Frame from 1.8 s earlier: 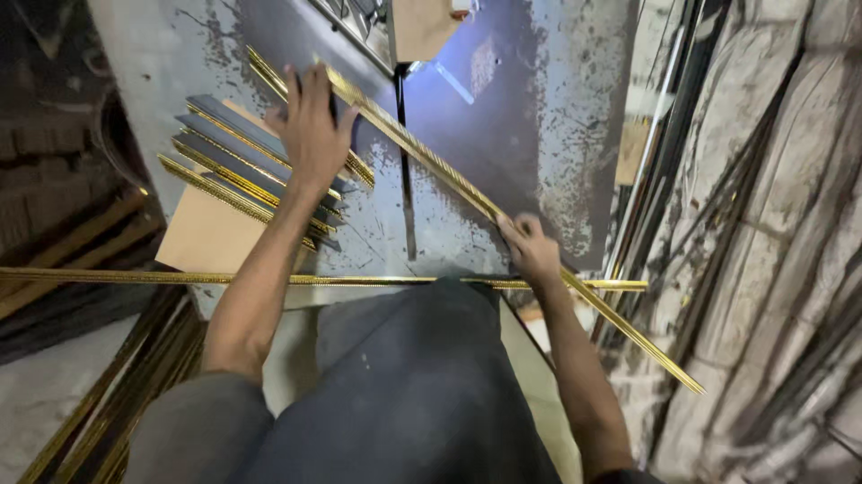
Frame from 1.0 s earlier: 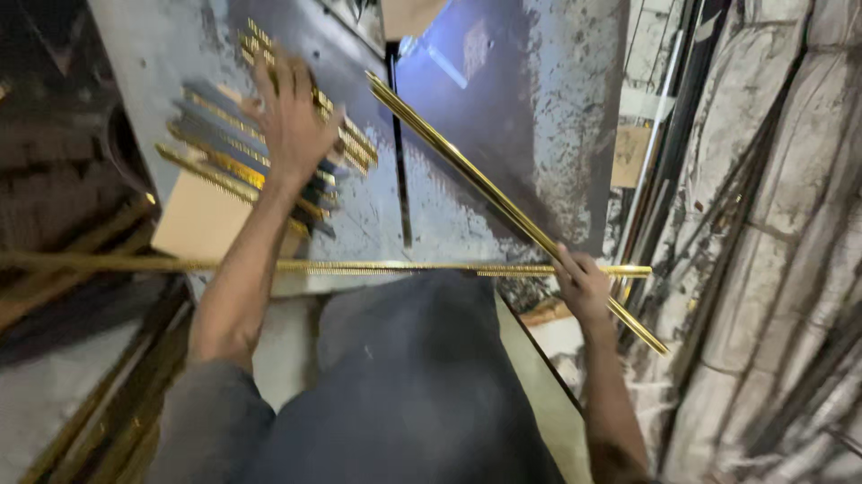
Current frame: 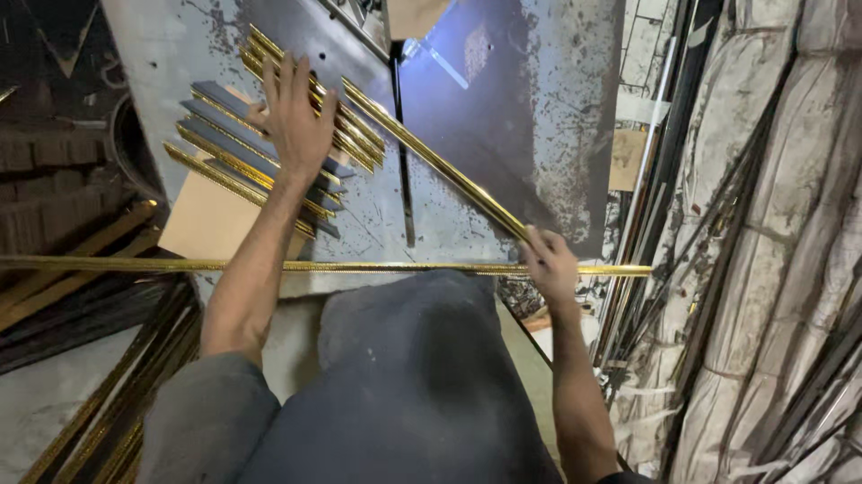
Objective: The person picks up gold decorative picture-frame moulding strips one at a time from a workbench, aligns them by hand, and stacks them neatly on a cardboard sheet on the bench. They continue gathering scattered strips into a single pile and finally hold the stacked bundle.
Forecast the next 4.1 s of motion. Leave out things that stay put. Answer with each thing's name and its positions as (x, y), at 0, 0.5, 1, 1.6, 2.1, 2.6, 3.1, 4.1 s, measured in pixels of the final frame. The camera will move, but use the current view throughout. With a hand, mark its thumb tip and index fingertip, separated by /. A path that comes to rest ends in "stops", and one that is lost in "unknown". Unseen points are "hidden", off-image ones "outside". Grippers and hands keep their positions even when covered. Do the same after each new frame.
long gold moulding strip: (444, 167) (412, 125) (407, 137) (357, 80) hidden hidden hidden hidden
long gold moulding strip: (323, 266) (323, 266) (323, 266) (323, 266) (323, 266) (323, 266) (323, 266) (310, 330)
bunch of short gold moulding pieces: (318, 102) (318, 136) (317, 104) (316, 139) (306, 86) (309, 132) (275, 198) hidden
stack of gold and grey moulding pieces: (253, 161) (253, 161) (253, 161) (253, 161) (253, 161) (240, 216) (237, 230) (268, 188)
left hand: (347, 93)/(307, 49) (362, 72)/(326, 34) (345, 91)/(316, 53) (375, 84)/(310, 24) (306, 82)/(253, 30) (272, 207)/(214, 202) (270, 221)/(220, 212) (253, 317)/(252, 306)
right hand: (521, 242)/(528, 223) (482, 189)/(491, 170) (467, 170)/(470, 164) (506, 187)/(510, 177) (352, 163)/(366, 86) (326, 188)/(322, 111) (267, 227)/(273, 168) (412, 323)/(414, 310)

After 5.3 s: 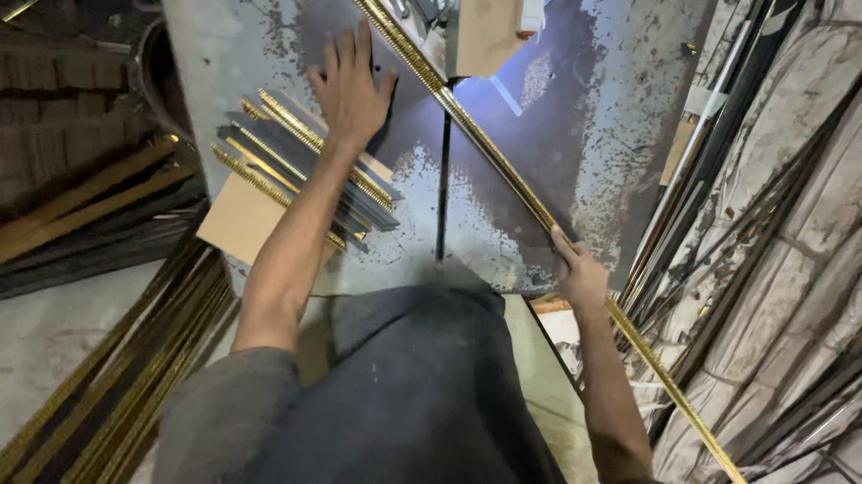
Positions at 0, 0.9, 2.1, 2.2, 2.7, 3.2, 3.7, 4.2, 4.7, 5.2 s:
long gold moulding strip: (539, 212) (566, 237) (490, 91) (487, 90) (527, 163) (456, 34) (492, 104) (425, 20) hidden hidden
bunch of short gold moulding pieces: hidden (364, 53) (370, 94) (370, 94) (370, 55) (369, 89) (367, 48) (369, 102) (365, 25) (338, 33)
left hand: (395, 69)/(358, 13) (388, 50)/outside (421, 26)/outside (425, 16)/outside (407, 44)/outside (419, 8)/outside (398, 32)/outside (430, 37)/outside (414, 13)/outside (289, 149)/(228, 138)
right hand: (558, 261)/(551, 228) (568, 255)/(562, 231) (522, 171)/(525, 145) (525, 177)/(529, 145) (580, 246)/(593, 225) (528, 161)/(540, 138) (547, 147)/(551, 140) (525, 153)/(535, 136) (556, 141)/(564, 125) (334, 82)/outside

